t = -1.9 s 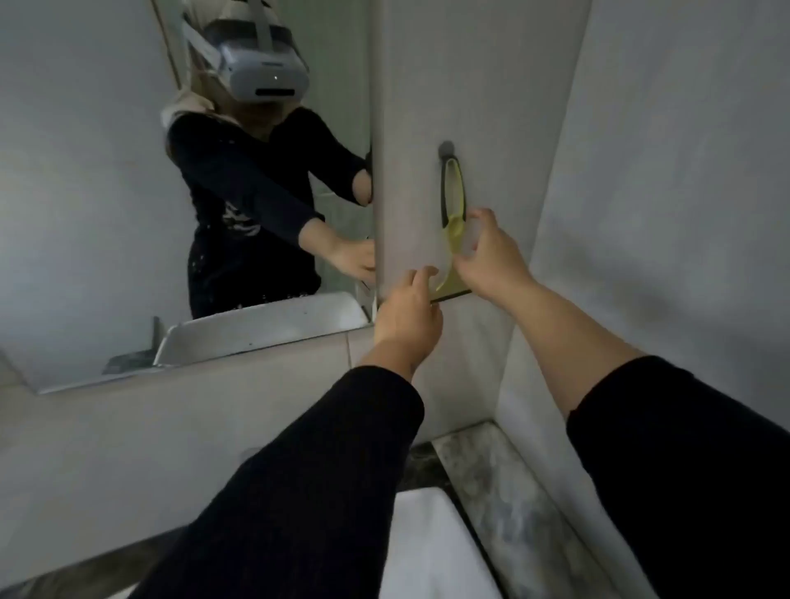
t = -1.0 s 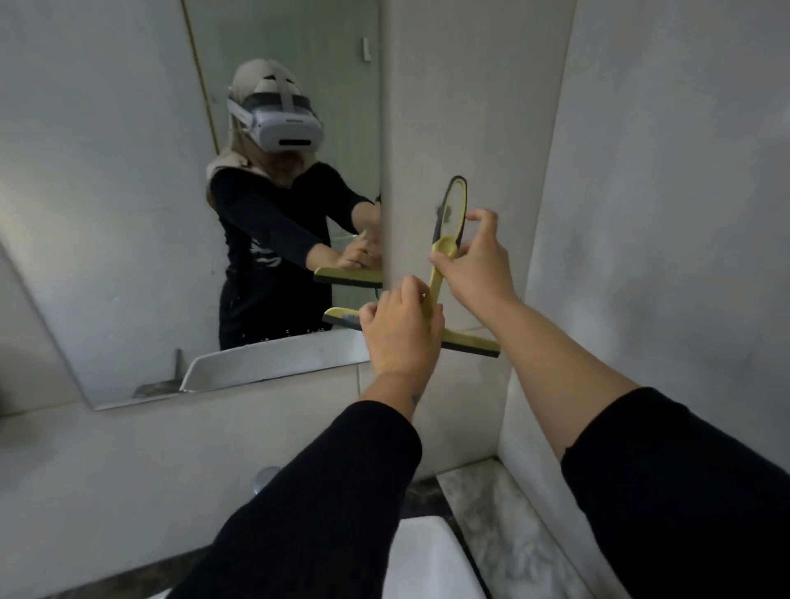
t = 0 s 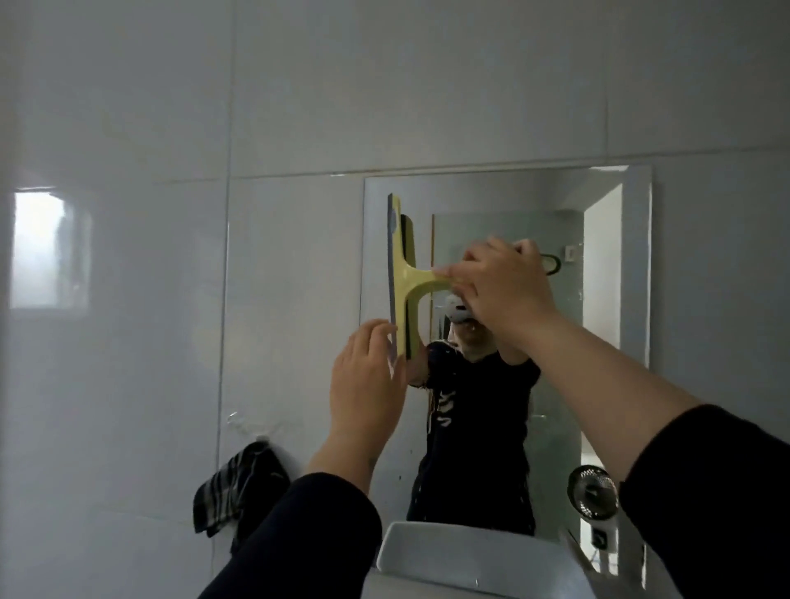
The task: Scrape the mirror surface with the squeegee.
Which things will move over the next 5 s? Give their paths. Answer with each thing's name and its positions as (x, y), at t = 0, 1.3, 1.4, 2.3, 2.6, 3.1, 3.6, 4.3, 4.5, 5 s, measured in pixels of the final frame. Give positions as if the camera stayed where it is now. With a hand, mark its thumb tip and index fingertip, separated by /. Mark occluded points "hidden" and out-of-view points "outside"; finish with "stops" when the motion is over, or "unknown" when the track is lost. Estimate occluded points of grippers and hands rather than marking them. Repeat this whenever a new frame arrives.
yellow-green squeegee: (430, 279) (590, 219) (603, 222) (447, 301) (431, 319) (515, 323) (588, 354) (456, 394) (429, 410) (477, 420)
left hand: (403, 354)/(395, 328) (425, 376)/(378, 326) (424, 377)/(380, 327) (412, 377)/(358, 329) (397, 379)/(344, 333) (445, 397)/(403, 345) (452, 414)/(409, 353) (394, 399)/(375, 351) (383, 413)/(364, 366) (417, 439)/(398, 386)
right hand: (457, 276)/(435, 266) (632, 226)/(592, 194) (640, 236)/(610, 206) (445, 323)/(451, 283) (443, 343)/(415, 302) (550, 349)/(503, 312) (600, 382)/(577, 344) (450, 417)/(453, 376) (435, 442)/(425, 393) (504, 436)/(458, 406)

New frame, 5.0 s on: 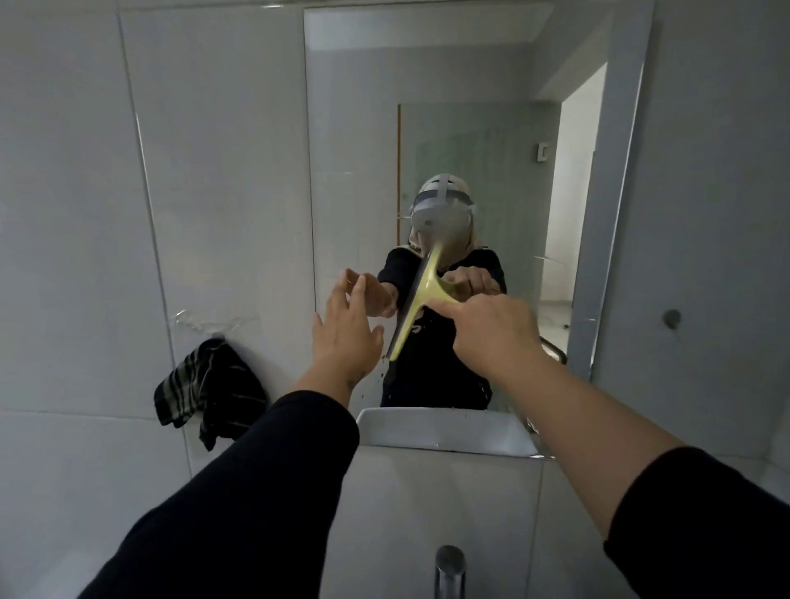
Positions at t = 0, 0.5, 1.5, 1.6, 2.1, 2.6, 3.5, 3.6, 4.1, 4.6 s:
yellow-green squeegee: (439, 299) (519, 307) (368, 368) (352, 369) (411, 350) (525, 354) (434, 424) (400, 423) (359, 409) (451, 415)
left hand: (380, 325)/(358, 273) (392, 336)/(376, 278) (333, 344)/(315, 294) (323, 353)/(303, 304) (362, 373)/(349, 321) (401, 371)/(391, 313) (368, 368)/(360, 311) (351, 376)/(343, 322) (334, 430)/(327, 374) (402, 435)/(395, 376)
right hand: (467, 313)/(421, 288) (530, 332)/(501, 296) (390, 383)/(356, 346) (373, 381)/(334, 342) (442, 360)/(397, 330) (541, 369)/(513, 334) (452, 445)/(428, 398) (424, 445)/(392, 401) (390, 417)/(346, 384) (487, 425)/(439, 391)

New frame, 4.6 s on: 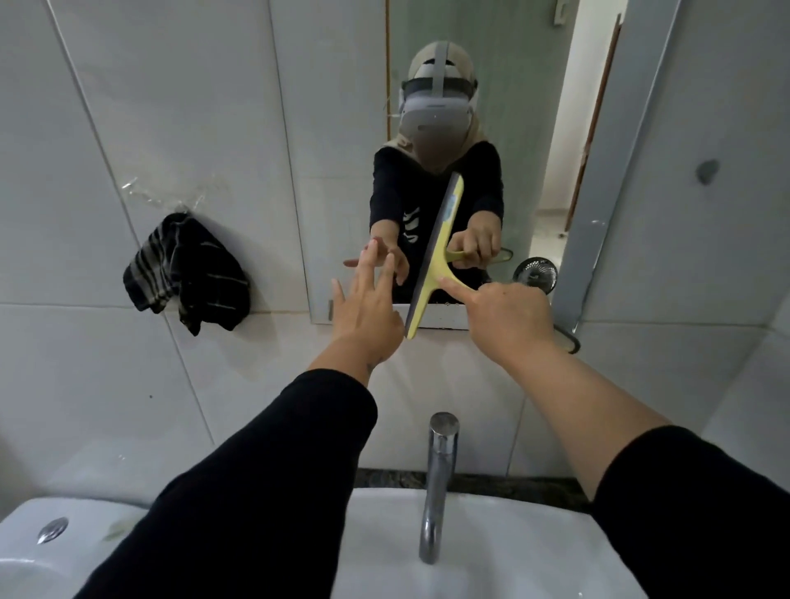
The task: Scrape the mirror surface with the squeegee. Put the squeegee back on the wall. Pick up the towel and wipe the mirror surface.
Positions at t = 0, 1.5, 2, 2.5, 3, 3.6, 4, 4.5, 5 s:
yellow-green squeegee: (451, 280) (574, 402) (644, 396) (683, 316) (689, 269) stops
black striped towel: (188, 272) (188, 272) (188, 272) (188, 272) (188, 272) (188, 272) (188, 272) (188, 272) (205, 276)
left hand: (397, 311)/(388, 249) (437, 333)/(435, 269) (599, 416)/(644, 375) (616, 362)/(670, 313) (655, 328)/(682, 263) (581, 318)/(596, 284) (370, 308)/(377, 291) (174, 275)/(158, 243) (178, 251)/(157, 223)
right hand: (487, 295)/(437, 262) (575, 406)/(570, 371) (668, 386)/(660, 374) (724, 238)/(782, 216) (684, 203)/(714, 175) (604, 240)/(609, 216) (410, 283)/(411, 273) (207, 249)/(205, 235) (196, 226)/(181, 214)

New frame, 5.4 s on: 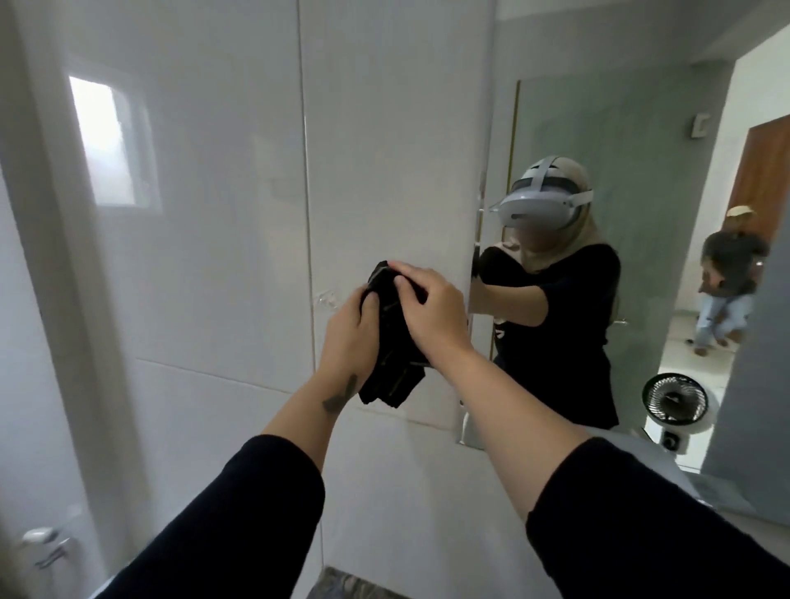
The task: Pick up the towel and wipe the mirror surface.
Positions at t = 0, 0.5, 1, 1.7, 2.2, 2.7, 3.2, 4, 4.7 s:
black striped towel: (391, 333) (551, 237) (585, 34) outside outside outside outside (545, 179) outside
left hand: (370, 292)/(387, 284) (508, 211)/(500, 186) (527, 212)/(503, 145) (551, 209)/(504, 126) (542, 217)/(503, 130) (548, 214)/(504, 127) (560, 210)/(502, 129) (510, 261)/(462, 203) (469, 283)/(459, 206)
right hand: (398, 278)/(387, 261) (561, 186)/(558, 142) outside outside outside outside (724, 66)/outside (496, 198)/(502, 138) outside

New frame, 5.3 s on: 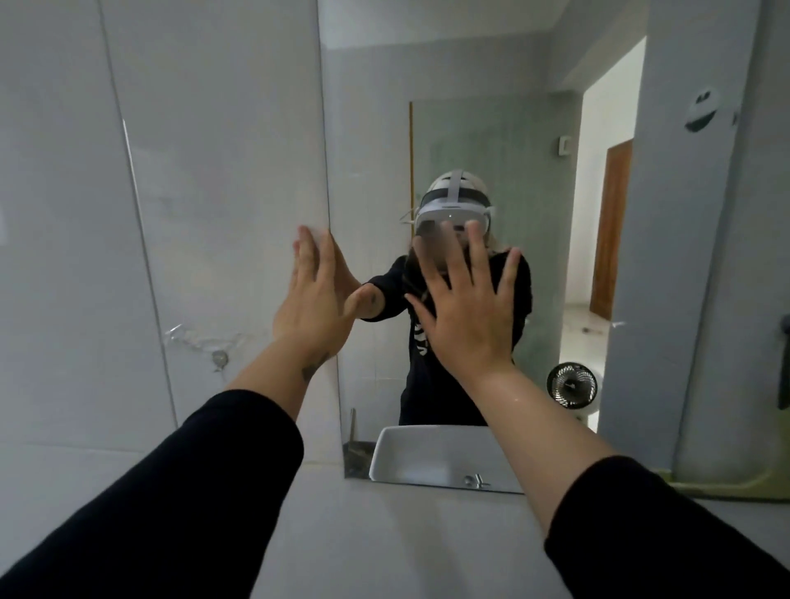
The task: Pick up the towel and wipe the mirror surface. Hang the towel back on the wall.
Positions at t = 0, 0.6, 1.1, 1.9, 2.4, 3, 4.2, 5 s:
black striped towel: (463, 290) (420, 359) (596, 363) (432, 406) (402, 463) (590, 480) (370, 516) (225, 433)
left hand: (368, 280)/(321, 223) (342, 371)/(314, 317) (338, 372)/(310, 320) (338, 373)/(313, 323) (341, 373)/(309, 331) (457, 513)/(463, 444) (335, 458)/(342, 451) (189, 402)/(205, 365)
right hand: (413, 292)/(425, 234) (387, 381)/(373, 330) (544, 365)/(563, 311) (395, 418)/(396, 373) (388, 472)/(347, 445) (590, 490)/(529, 460) (384, 452)/(371, 440) (232, 382)/(225, 366)

